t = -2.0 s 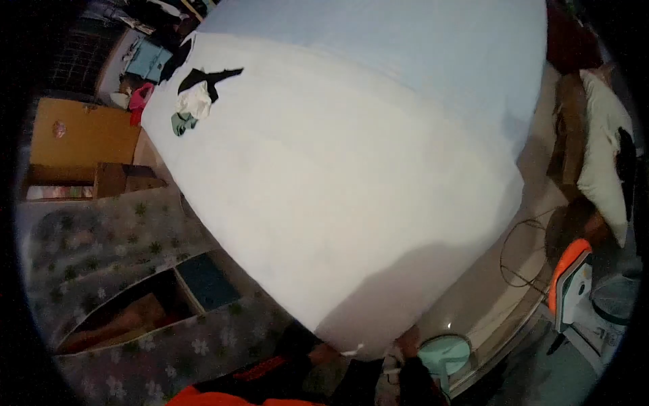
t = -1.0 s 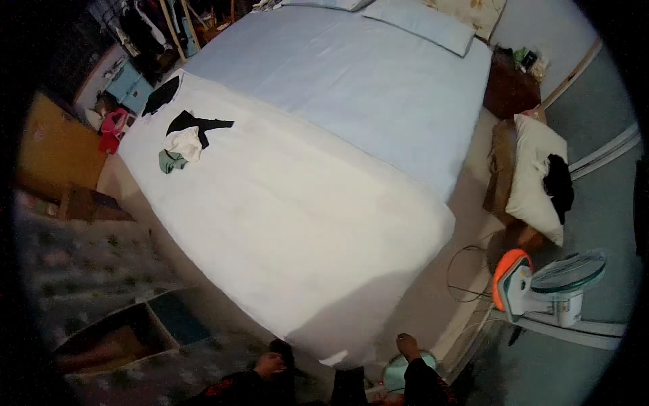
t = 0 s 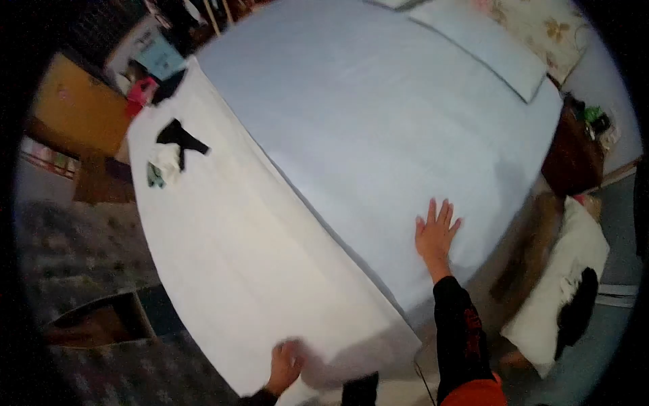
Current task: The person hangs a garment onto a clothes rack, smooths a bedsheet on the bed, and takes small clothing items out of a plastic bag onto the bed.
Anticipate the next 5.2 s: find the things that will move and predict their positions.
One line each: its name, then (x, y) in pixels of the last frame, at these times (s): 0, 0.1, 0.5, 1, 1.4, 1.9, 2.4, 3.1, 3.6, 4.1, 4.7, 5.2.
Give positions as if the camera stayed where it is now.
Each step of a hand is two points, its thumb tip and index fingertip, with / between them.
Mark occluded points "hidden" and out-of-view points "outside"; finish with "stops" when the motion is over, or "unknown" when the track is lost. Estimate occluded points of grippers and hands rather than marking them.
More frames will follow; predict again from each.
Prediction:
left hand: (302, 358)/(295, 343) (339, 352)/(335, 337) (296, 366)/(296, 361) (436, 239)/(433, 237) (453, 239)/(448, 241) (458, 242)/(452, 243) (389, 336)/(385, 332) outside outside outside unknown
right hand: (421, 217)/(436, 200) (441, 229)/(460, 214) (479, 231)/(486, 218) (512, 150)/(515, 137) (457, 70)/(454, 61) (557, 152)/(560, 148) (503, 285)/(496, 268) (373, 331)/(367, 317) (332, 366)/(331, 353) (312, 394)/(315, 387) outside unknown

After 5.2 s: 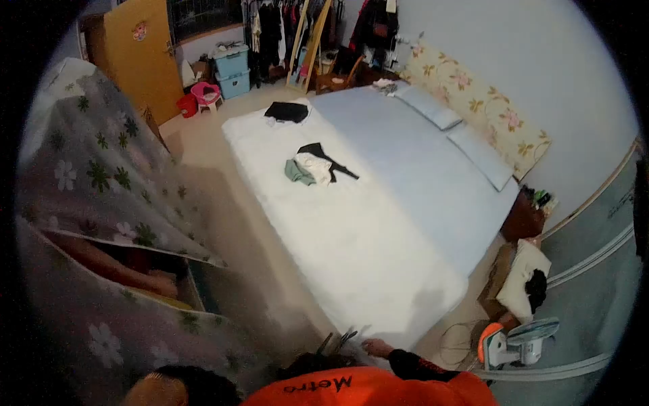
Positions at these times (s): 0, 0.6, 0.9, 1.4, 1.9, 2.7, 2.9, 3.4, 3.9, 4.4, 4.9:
black underwear: (317, 153) (317, 153) (317, 153) (317, 153) (333, 150) (387, 282) (428, 315) (485, 355) (500, 330) (522, 288) (533, 271)
white patterned underwear: (314, 168) (314, 168) (314, 168) (314, 168) (324, 164) (355, 303) (398, 337) (461, 382) (487, 358) (517, 308) (531, 295)
green underwear: (297, 173) (297, 173) (297, 173) (297, 173) (307, 166) (318, 288) (368, 329) (438, 377) (464, 365) (514, 314) (531, 306)

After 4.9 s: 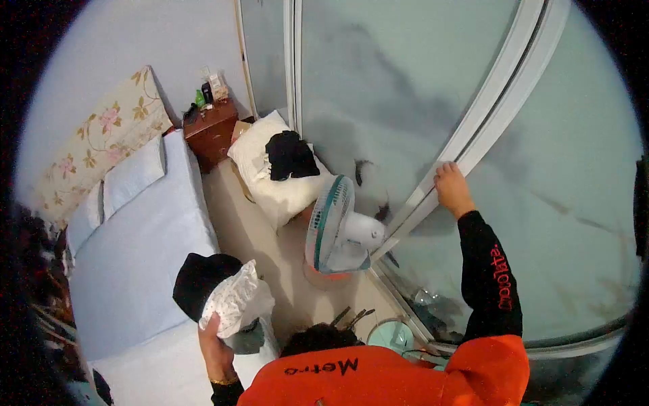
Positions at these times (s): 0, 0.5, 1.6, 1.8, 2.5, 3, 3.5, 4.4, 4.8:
black underwear: (201, 280) (222, 260) (358, 230) (401, 243) (430, 274) (421, 294) (407, 284) (174, 254) (186, 317)
white patterned underwear: (239, 299) (256, 299) (367, 301) (387, 332) (383, 338) (367, 338) (377, 318) (361, 288) (369, 309)
green underwear: (247, 338) (262, 341) (317, 328) (349, 277) (380, 271) (377, 289) (355, 266) (197, 302) (204, 339)
frosted sliding wardrobe door: (548, 193) (588, 244) (545, 367) stops
left hand: (216, 314)/(215, 300) (219, 310)/(227, 291) (340, 307)/(342, 276) (371, 341)/(385, 315) (381, 357)/(394, 323) (385, 324)/(382, 287) (359, 272)/(368, 258) (146, 297)/(152, 277) (204, 327)/(208, 327)
right hand: (439, 184)/(439, 181) (470, 226)/(469, 222) (456, 356)/(461, 319) (426, 343)/(417, 298) (411, 326)/(397, 301) (420, 319)/(394, 300) (396, 319)/(391, 310) (388, 293)/(385, 265) (389, 306)/(393, 289)

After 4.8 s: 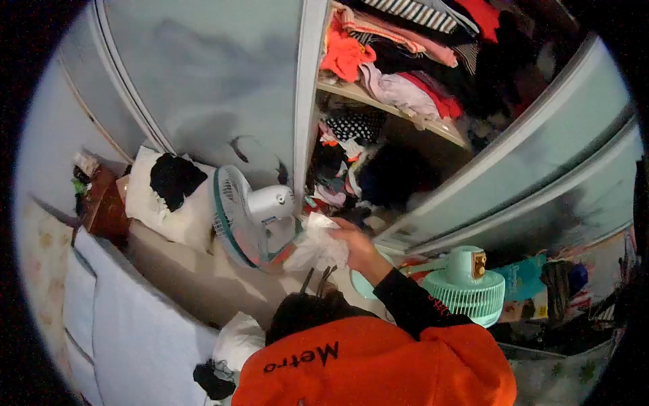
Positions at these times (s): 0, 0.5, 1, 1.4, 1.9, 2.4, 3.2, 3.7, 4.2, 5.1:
white patterned underwear: (317, 247) (297, 270) (311, 259) (307, 264) (308, 280) (310, 284) (314, 295) (317, 293) (321, 303) (321, 315)
translucent plastic bag of clothes: hidden hidden (423, 206) (423, 206) (423, 206) (423, 206) (423, 206) (423, 206) (423, 206) (414, 194)
left hand: (223, 368)/(225, 366) (293, 255)/(291, 236) (305, 250)/(306, 248) (303, 255)/(301, 258) (303, 271)/(303, 274) (305, 277)/(304, 280) (313, 292)/(308, 291) (311, 284)/(311, 290) (315, 296)/(319, 298) (311, 308)/(316, 310)
right hand: (328, 232)/(322, 218) (292, 262)/(282, 249) (399, 221)/(399, 213) (417, 224)/(416, 218) (383, 213)/(383, 208) (395, 206)/(396, 202) (399, 196)/(400, 192) (402, 190)/(402, 187) (405, 188)/(405, 185) (409, 184)/(409, 182)

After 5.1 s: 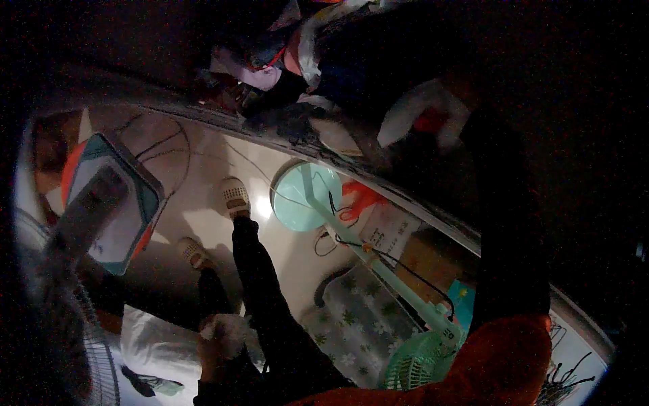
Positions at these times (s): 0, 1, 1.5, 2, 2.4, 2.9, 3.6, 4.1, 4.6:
white patterned underwear: (230, 336) (225, 341) outside outside outside outside outside outside (225, 405)
translucent plastic bag of clothes: (424, 120) (439, 109) (419, 194) (295, 349) (198, 386) (157, 402) (190, 395) (213, 399) (194, 386)
left hand: (214, 326)/(221, 320) (211, 333)/(211, 323) outside/(194, 398) outside outside outside outside outside outside/(223, 397)
right hand: (440, 123)/(440, 114) (502, 112)/(501, 101) (558, 310)/(567, 285) outside outside outside outside/(155, 403) outside outside

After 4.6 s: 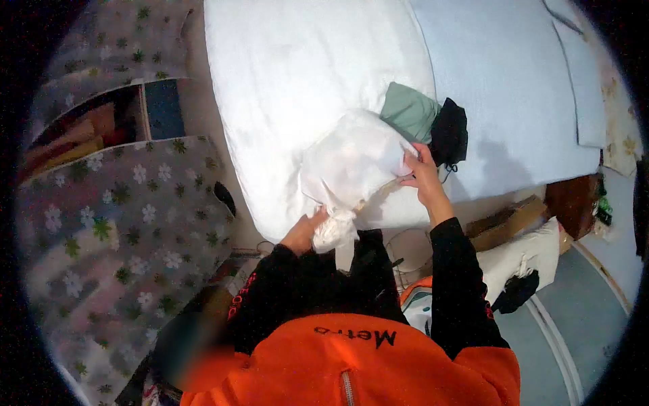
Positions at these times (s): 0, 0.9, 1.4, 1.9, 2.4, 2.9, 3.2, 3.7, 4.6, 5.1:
white patterned underwear: (335, 230) (320, 237) (320, 227) (301, 225) (284, 222) (220, 220) (314, 231) (306, 237) (234, 164) (277, 131)
translucent plastic bag of clothes: (357, 162) (304, 188) (301, 202) (301, 203) (319, 208) (313, 205) (311, 201) (295, 199) (297, 207) (296, 200)
left hand: (323, 211)/(330, 214) (316, 224)/(321, 218) (310, 238)/(313, 219) (337, 231)/(344, 220) (280, 209)/(288, 202) (264, 223)/(278, 204) (296, 236)/(305, 223) (291, 250)/(296, 237) (196, 163)/(209, 155) (313, 226)/(313, 216)
right hand: (407, 151)/(407, 147) (355, 206)/(356, 192) (358, 207)/(357, 203) (365, 215)/(364, 214) (372, 217)/(370, 213) (384, 206)/(383, 207) (382, 211)/(380, 205) (326, 204)/(318, 187) (317, 246)/(316, 228) (332, 200)/(331, 177)

